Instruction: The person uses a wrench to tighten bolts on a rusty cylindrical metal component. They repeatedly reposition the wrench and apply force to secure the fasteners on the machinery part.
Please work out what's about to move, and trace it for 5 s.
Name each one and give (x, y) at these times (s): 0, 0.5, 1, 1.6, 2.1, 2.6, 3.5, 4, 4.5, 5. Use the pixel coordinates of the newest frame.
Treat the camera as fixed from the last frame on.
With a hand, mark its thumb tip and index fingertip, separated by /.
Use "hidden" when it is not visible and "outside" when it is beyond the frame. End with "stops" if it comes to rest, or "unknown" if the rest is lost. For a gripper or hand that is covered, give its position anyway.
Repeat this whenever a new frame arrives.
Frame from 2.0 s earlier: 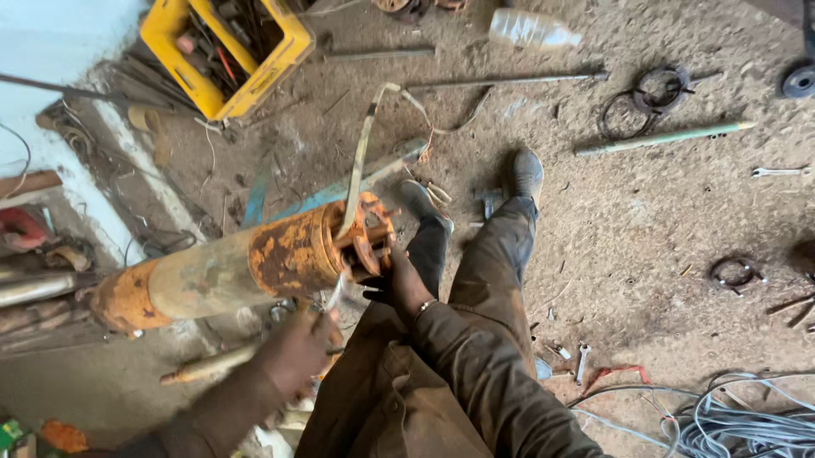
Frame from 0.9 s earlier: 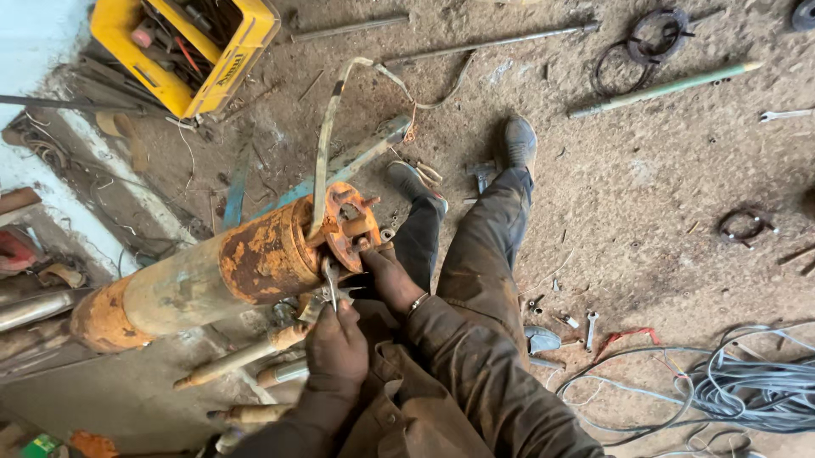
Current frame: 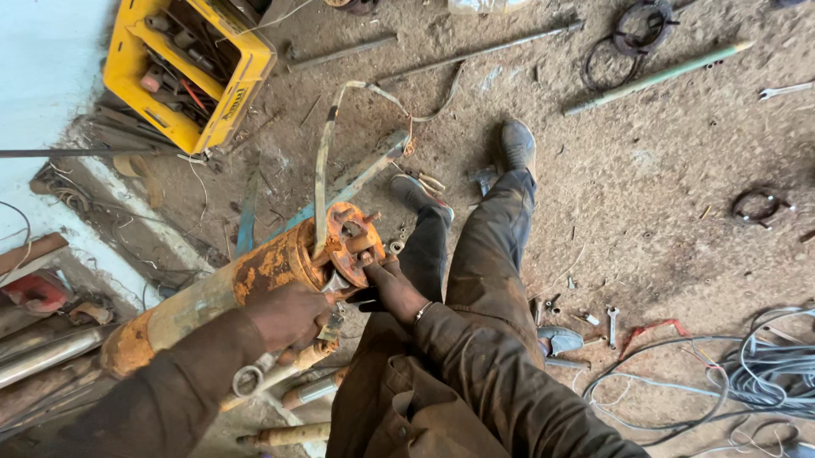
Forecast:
silver combination wrench: (293, 331) (298, 353) (334, 366) (284, 354) (284, 352) (318, 362) (262, 332) (336, 357) (318, 361) (276, 344)
left hand: (331, 300)/(320, 328) (324, 316)/(317, 341) (343, 314)/(348, 336) (312, 320)/(301, 349) (321, 312)/(308, 345) (337, 325)/(335, 345) (316, 306)/(297, 334) (348, 325)/(344, 336) (337, 327)/(334, 343) (323, 305)/(314, 333)

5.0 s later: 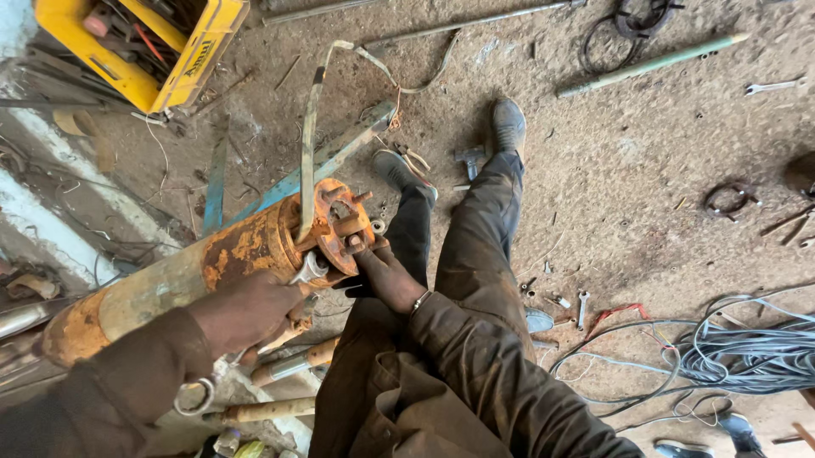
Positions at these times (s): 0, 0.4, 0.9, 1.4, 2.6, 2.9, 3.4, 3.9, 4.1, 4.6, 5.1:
silver combination wrench: (255, 331) (325, 341) (302, 349) (292, 337) (274, 355) (251, 336) (330, 335) (261, 349) (263, 345) (355, 321) (409, 297)
left hand: (307, 289)/(297, 318) (336, 299)/(337, 315) (326, 319)/(315, 343) (326, 294)/(325, 318) (300, 311)/(295, 336) (308, 292)/(295, 325) (343, 316)/(345, 321) (301, 300)/(289, 316) (308, 299)/(297, 323) (357, 295)/(359, 298) (403, 332)/(417, 315)
right hand: (352, 237)/(342, 235) (352, 234)/(340, 232) (351, 237)/(341, 229) (353, 240)/(346, 235) (351, 238)/(347, 228) (349, 239)/(344, 229) (347, 243)/(343, 229) (350, 240)/(340, 235) (347, 239)/(341, 232) (355, 239)/(347, 237) (382, 302)/(369, 288)

